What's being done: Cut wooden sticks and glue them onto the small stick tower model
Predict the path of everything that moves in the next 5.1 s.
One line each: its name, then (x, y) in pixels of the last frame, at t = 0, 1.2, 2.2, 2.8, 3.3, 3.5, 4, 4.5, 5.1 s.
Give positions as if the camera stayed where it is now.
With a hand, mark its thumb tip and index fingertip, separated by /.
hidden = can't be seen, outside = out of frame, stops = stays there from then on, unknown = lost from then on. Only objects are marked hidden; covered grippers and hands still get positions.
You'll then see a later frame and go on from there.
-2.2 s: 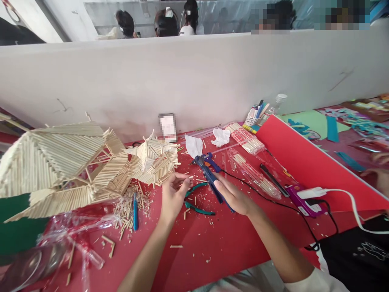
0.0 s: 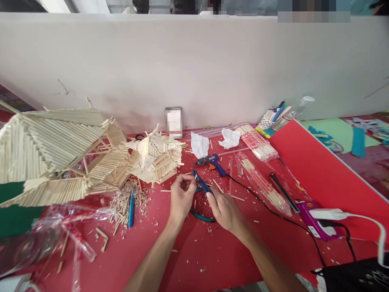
dark blue cutting pliers: (204, 185) (207, 189) (201, 193) (201, 193) (198, 189) (198, 188) (199, 185) (201, 182) (199, 179)
short wooden stick: (193, 179) (188, 189) (187, 192) (186, 190) hidden hidden hidden hidden hidden
left hand: (197, 179)/(194, 180) (189, 186)/(188, 187) (189, 193)/(187, 196) (186, 192)/(186, 197) (179, 189)/(182, 191) (177, 187)/(181, 190) (178, 186)/(183, 187) (180, 185)/(184, 186) (177, 183)/(181, 182)
right hand: (207, 193)/(204, 195) (214, 193)/(217, 194) (205, 198)/(218, 197) (202, 198)/(215, 195) (200, 194)/(205, 183) (199, 192)/(206, 181) (200, 190)/(208, 180) (200, 188)/(209, 177) (198, 183)/(209, 173)

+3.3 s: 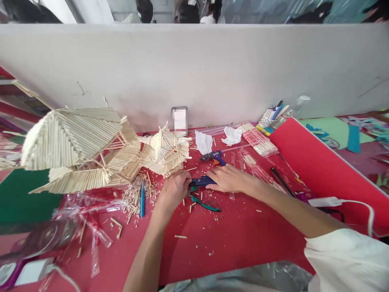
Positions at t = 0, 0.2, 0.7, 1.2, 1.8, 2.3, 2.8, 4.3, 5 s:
dark blue cutting pliers: (204, 182) (204, 181) (205, 178) (206, 176) (205, 172) (209, 176) (224, 171) (224, 189) (224, 189)
short wooden stick: hidden hidden hidden hidden hidden hidden (201, 178) (186, 166) (186, 163)
left hand: (187, 180)/(191, 183) (185, 179)/(189, 182) (186, 178)/(191, 179) (188, 177)/(191, 178) (186, 175)/(189, 175) (190, 177)/(192, 179) (202, 177)/(199, 174) (187, 166)/(187, 165) (189, 165)/(190, 166)
right hand: (207, 186)/(210, 176) (205, 184)/(211, 175) (206, 182)/(213, 174) (206, 181)/(214, 171) (205, 176)/(214, 167) (208, 178)/(220, 170) (225, 176)/(236, 171) (191, 166)/(185, 166) (190, 161)/(182, 160)

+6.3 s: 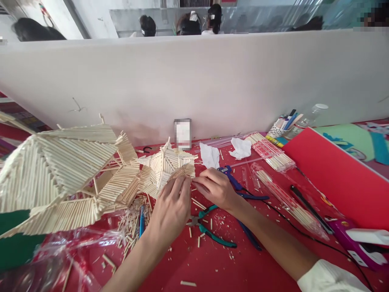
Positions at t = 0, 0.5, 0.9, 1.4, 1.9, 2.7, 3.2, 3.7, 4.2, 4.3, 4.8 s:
left hand: (184, 191)/(193, 183) (184, 185)/(193, 178) (185, 184)/(193, 182) (185, 184)/(193, 183) (184, 186)/(192, 185) (186, 186)/(191, 187) (185, 186)/(191, 187) (183, 188)/(190, 189) (182, 191)/(191, 189) (181, 191)/(190, 190) (178, 196)/(189, 195)
right hand: (196, 182)/(193, 183) (196, 181)/(193, 183) (199, 180)/(194, 183) (199, 180)/(196, 176) (218, 170)/(216, 171) (201, 188)/(198, 174) (203, 183)/(204, 185) (219, 150)/(213, 149) (228, 162)/(235, 171) (226, 174)/(235, 176) (234, 172)/(236, 176)

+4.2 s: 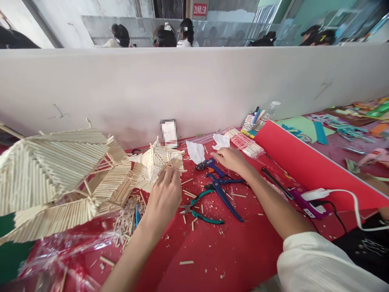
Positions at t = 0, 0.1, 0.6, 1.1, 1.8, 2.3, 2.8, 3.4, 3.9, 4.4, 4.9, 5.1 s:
blue hot glue gun: (208, 165) (208, 165) (213, 156) (225, 147) (229, 174) (240, 175) (251, 168) (241, 151) (219, 149) (225, 145) (224, 144) (230, 140)
crumpled white tissue: (196, 152) (196, 152) (199, 149) (212, 139) (211, 174) (216, 169) (209, 168) (212, 155) (208, 155) (208, 155) (208, 156) (210, 152)
left hand: (173, 182)/(181, 179) (172, 182)/(180, 180) (170, 186)/(179, 184) (178, 186)/(185, 184) (211, 186)/(214, 186) (208, 184)/(212, 187) (205, 182)/(208, 182) (200, 197)/(206, 197) (190, 220)/(200, 221) (193, 218)/(202, 217) (217, 174)/(218, 174) (211, 171)/(214, 169)
right hand: (211, 154)/(218, 161) (211, 165)/(219, 167) (217, 162)/(219, 165) (222, 156)/(228, 160) (233, 189)/(227, 176) (248, 190)/(235, 177) (254, 178)/(237, 179) (249, 157)/(220, 159) (219, 151)/(217, 159) (217, 157)/(220, 155) (216, 157)/(221, 157) (221, 151)/(226, 155)

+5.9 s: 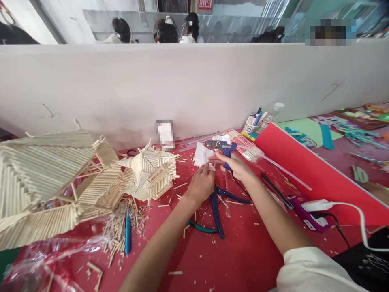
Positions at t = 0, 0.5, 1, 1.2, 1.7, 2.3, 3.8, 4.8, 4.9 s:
blue hot glue gun: (223, 147) (216, 153) (221, 150) (220, 155) (202, 187) (199, 191) (207, 178) stops
short wooden stick: hidden hidden hidden hidden hidden hidden (168, 198) (166, 190) (165, 190)
left hand: (212, 180)/(214, 172) (208, 187)/(209, 183) (200, 205)/(207, 204) (193, 213)/(198, 213) (147, 228)/(165, 213) (138, 236)/(165, 217) (145, 219)/(159, 216) (157, 193)/(162, 198) (159, 190)/(162, 194)
right hand: (213, 155)/(213, 157) (209, 160)/(210, 159) (214, 156)/(213, 161) (215, 161)/(211, 167) (195, 192)/(201, 189) (199, 187)/(203, 192) (206, 185)/(205, 188) (215, 160)/(208, 160) (217, 157)/(208, 161)

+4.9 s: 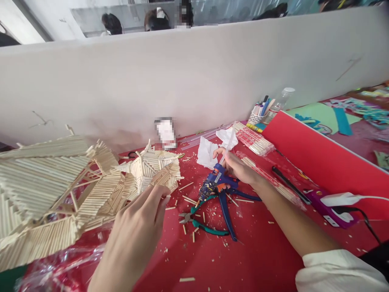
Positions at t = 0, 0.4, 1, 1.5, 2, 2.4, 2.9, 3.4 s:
blue hot glue gun: (215, 179) (209, 166) (205, 168) (200, 173) (193, 179) stops
short wooden stick: (168, 195) (168, 195) (174, 196) (180, 188) (181, 178) stops
left hand: (161, 197)/(166, 200) (160, 198)/(167, 200) (167, 198)/(170, 203) (169, 188)/(173, 194) (173, 185)/(176, 189) (172, 186)/(175, 191) (172, 185)/(175, 191) (171, 185)/(174, 186)
right hand: (224, 153)/(213, 158) (215, 157)/(214, 165) (210, 165)/(212, 169) (207, 167)/(210, 169) (187, 177)/(185, 177) (184, 178)/(181, 176) stops

